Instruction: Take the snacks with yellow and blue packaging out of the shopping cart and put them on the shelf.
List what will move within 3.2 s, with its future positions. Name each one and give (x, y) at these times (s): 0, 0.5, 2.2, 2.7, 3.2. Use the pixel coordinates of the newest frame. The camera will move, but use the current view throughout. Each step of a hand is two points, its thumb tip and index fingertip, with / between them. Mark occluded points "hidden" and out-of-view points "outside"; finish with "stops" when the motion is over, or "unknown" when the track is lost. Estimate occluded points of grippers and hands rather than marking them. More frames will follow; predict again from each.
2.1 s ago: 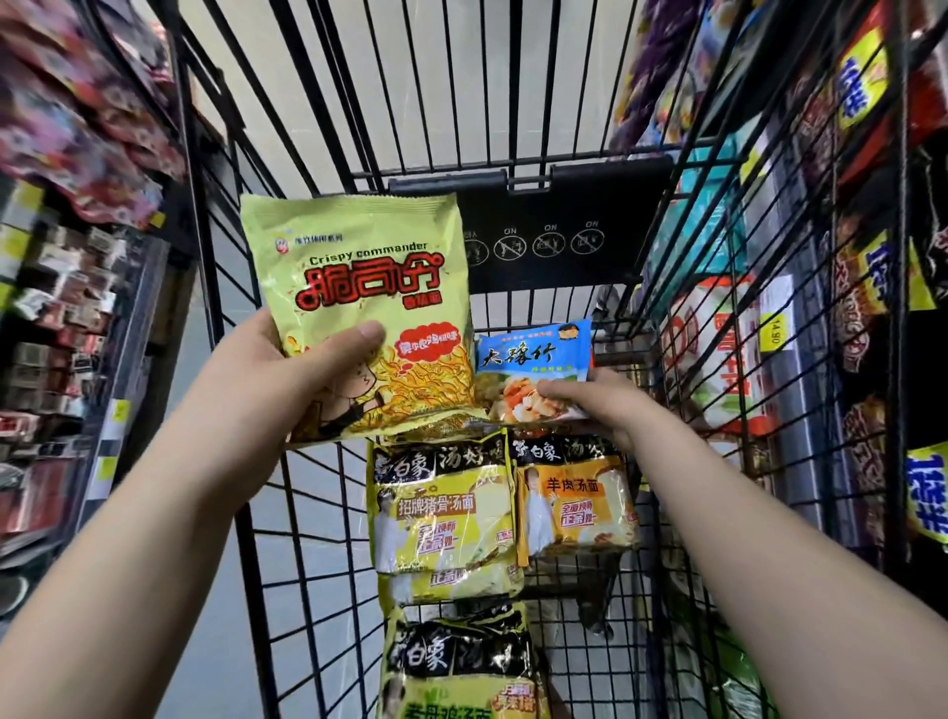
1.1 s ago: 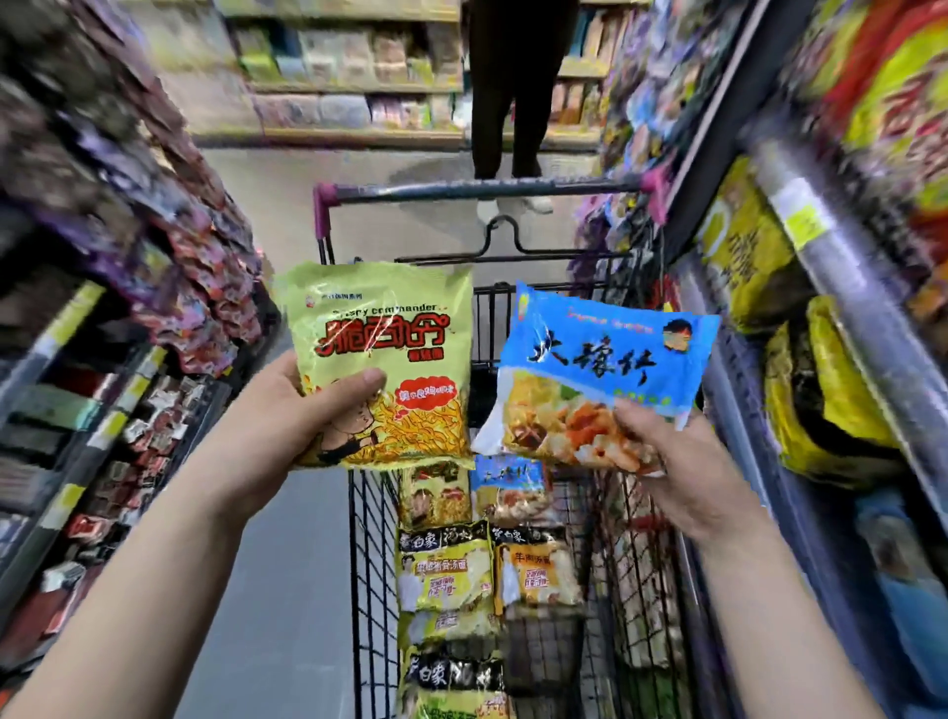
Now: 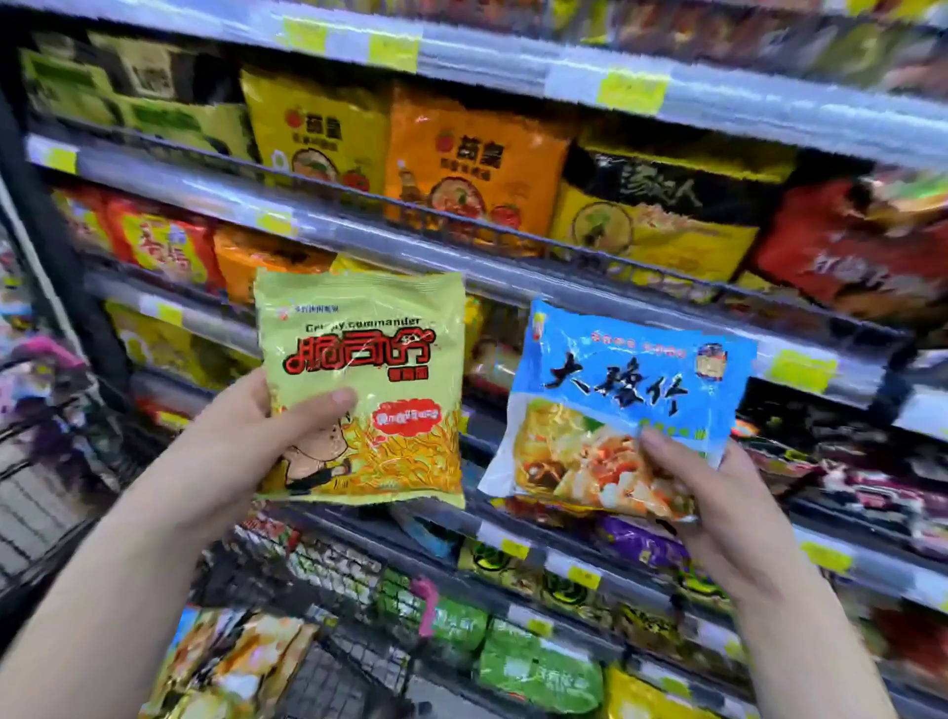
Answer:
yellow Crispy Commander snack bag: (363, 385) outside hidden hidden outside
blue noodle snack packet: (622, 411) outside hidden hidden hidden
left hand: (360, 405)/(360, 376) outside unknown
right hand: (643, 452)/(621, 413) outside unknown

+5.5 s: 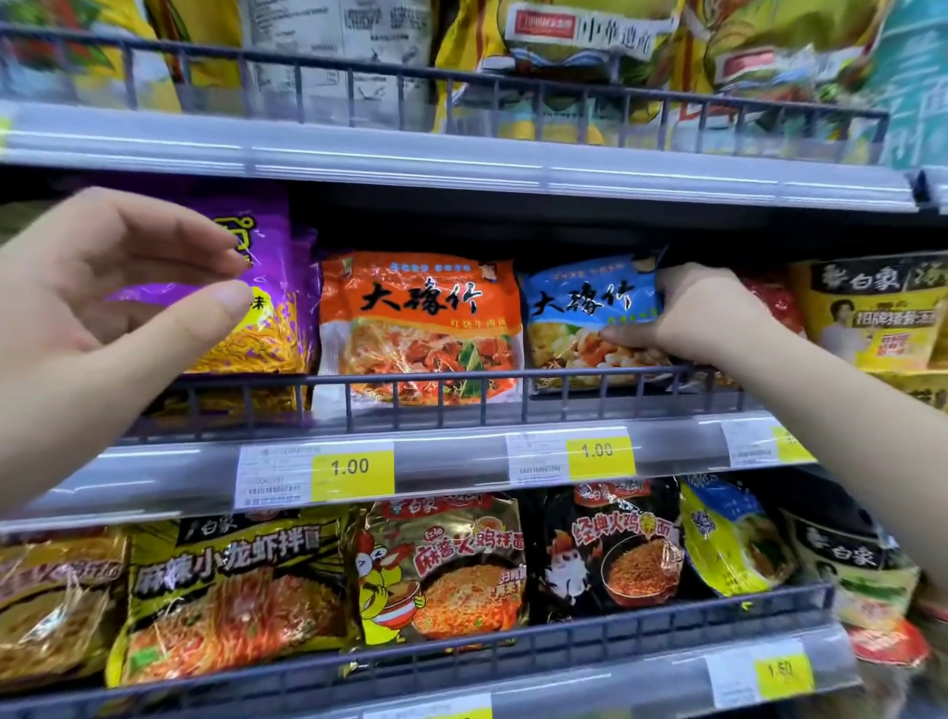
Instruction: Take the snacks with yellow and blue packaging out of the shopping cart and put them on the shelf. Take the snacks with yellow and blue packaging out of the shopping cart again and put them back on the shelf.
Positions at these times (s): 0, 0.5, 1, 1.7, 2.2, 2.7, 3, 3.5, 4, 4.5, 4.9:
right hand: (591, 334)/(642, 308) (617, 333)/(670, 294) (381, 347)/(389, 312) unknown

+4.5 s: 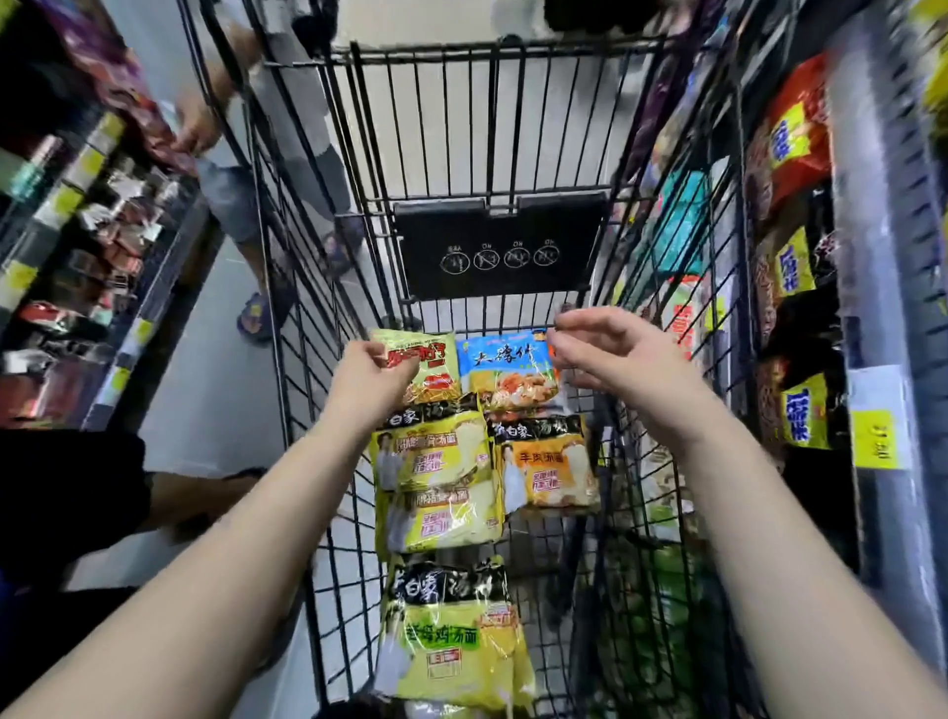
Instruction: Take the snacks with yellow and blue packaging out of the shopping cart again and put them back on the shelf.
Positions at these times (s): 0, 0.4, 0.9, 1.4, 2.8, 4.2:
yellow Crispy Commander snack bag: (418, 368) (418, 368) (433, 366) (453, 360) (399, 243) hidden
blue noodle snack packet: (508, 369) (508, 369) (514, 367) (519, 367) (605, 295) hidden
left hand: (421, 355)/(388, 348) (431, 374)/(392, 373) (424, 379)/(376, 360) (446, 377)/(414, 372) (388, 264)/(393, 267) unknown
right hand: (556, 344)/(557, 324) (547, 352)/(554, 341) (533, 368)/(553, 355) (530, 370)/(554, 360) (606, 318)/(616, 308) unknown

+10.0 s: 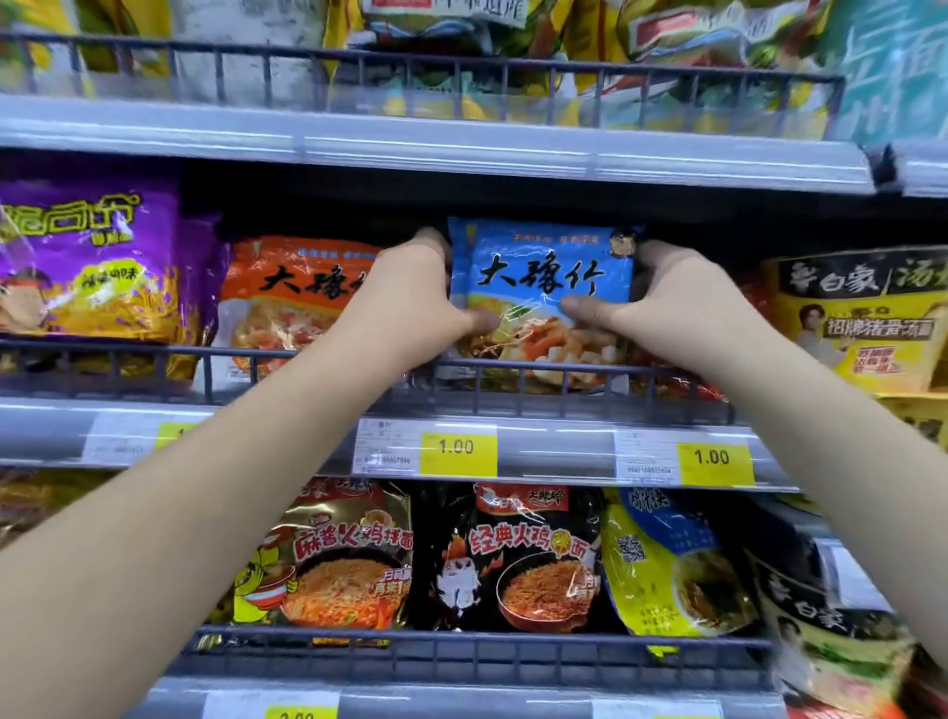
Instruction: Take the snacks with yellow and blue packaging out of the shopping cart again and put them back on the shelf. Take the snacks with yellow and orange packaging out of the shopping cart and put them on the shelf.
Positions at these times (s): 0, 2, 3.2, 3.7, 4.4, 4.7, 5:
left hand: (504, 318)/(447, 266) outside unknown
right hand: (558, 301)/(602, 277) outside unknown

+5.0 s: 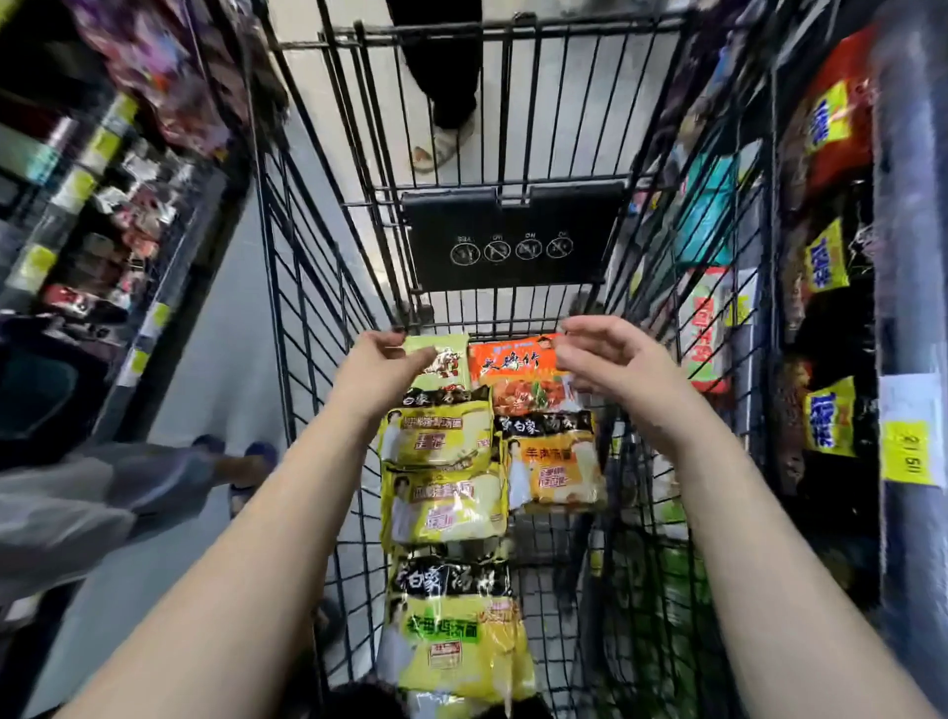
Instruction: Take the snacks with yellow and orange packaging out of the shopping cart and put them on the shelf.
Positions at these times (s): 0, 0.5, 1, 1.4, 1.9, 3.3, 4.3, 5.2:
yellow Crispy Commander snack bag: (434, 365) (434, 365) (434, 365) (434, 365) (434, 365) (440, 353) (425, 362) (400, 341)
orange noodle snack packet: (521, 377) (521, 377) (521, 377) (521, 377) (523, 375) (528, 374) (515, 367) (539, 342)
yellow and black pork bone noodle packet: (437, 430) (437, 430) (437, 430) (441, 461) (465, 522) (450, 517) stops
left hand: (436, 346)/(405, 341) (433, 371)/(392, 365) (456, 401)/(398, 373) (459, 437)/(390, 369) (476, 497)/(407, 420) (443, 349)/(432, 346) (424, 353)/(422, 347) (392, 334)/(396, 326)
right hand: (561, 355)/(563, 328) (541, 354)/(545, 338) (544, 345)/(554, 330) (543, 356)/(564, 344) (546, 362)/(573, 350) (539, 368)/(567, 360) (515, 379)/(543, 344) (540, 346)/(550, 347)

